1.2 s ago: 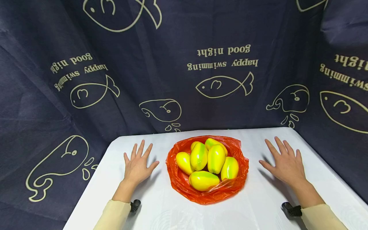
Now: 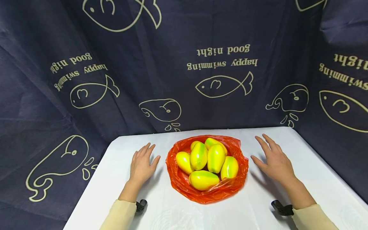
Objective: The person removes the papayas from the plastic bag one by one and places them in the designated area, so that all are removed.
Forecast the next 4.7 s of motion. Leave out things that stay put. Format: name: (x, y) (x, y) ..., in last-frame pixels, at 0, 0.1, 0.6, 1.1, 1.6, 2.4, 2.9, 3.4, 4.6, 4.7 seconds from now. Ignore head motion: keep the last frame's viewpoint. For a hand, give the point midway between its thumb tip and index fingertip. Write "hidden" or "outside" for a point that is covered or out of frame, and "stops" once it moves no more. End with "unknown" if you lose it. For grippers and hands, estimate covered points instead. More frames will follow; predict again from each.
left hand: (157, 151) (157, 151) (162, 149) (168, 148) (171, 149) (174, 150) stops
right hand: (257, 147) (254, 147) (246, 148) (234, 152) (222, 156) (215, 158) (215, 157) (214, 158) stops

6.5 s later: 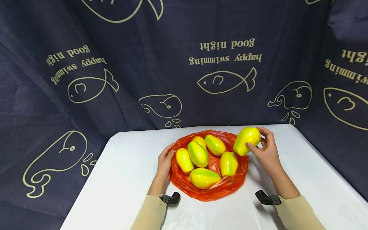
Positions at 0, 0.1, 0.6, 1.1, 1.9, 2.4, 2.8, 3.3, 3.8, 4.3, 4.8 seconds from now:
yellow-green papaya: (247, 141) (249, 140) (256, 142) (259, 146) (255, 147) (253, 147) (251, 146) stops
right hand: (254, 136) (256, 135) (262, 137) (264, 137) (258, 138) (257, 138) (258, 137) (262, 135) (243, 132) (221, 140) (208, 147)

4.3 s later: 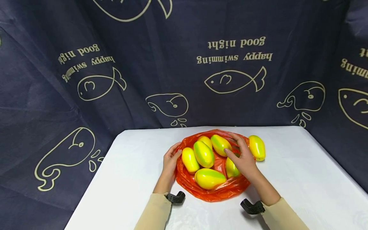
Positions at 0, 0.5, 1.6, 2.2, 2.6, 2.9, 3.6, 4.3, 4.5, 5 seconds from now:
yellow-green papaya: (204, 155) (204, 155) (204, 154) (204, 154) (206, 150) (213, 146) (233, 140) (258, 137) (265, 138) (275, 140)
right hand: (228, 141) (215, 147) (204, 153) (205, 153) (208, 150) (215, 147) (236, 140) (264, 136) (271, 137) (283, 139)

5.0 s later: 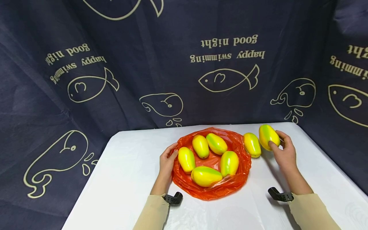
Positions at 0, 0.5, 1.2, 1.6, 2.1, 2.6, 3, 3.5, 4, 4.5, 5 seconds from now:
right hand: (276, 135) (276, 139) (275, 140) (276, 140) (278, 139) (275, 135) (260, 131) (240, 137) (226, 146) (214, 154) (202, 162)

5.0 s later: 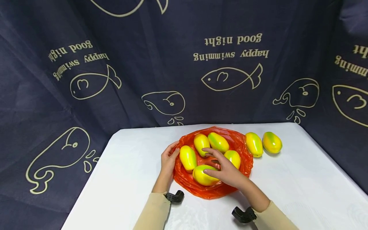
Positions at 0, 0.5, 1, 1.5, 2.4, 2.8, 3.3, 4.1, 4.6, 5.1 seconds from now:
yellow-green papaya: (208, 175) (208, 175) (208, 176) (207, 176) (208, 169) (213, 162) (225, 157) (246, 152) (263, 153) (277, 157)
right hand: (204, 161) (199, 169) (200, 173) (200, 174) (202, 165) (209, 156) (221, 150) (246, 143) (263, 144) (278, 147)

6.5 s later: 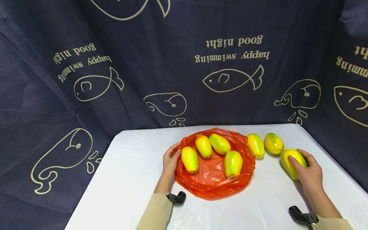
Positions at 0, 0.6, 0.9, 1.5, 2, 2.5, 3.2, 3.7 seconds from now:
right hand: (297, 153) (300, 153) (301, 153) (301, 153) (294, 148) (275, 146) (251, 148) (240, 152)

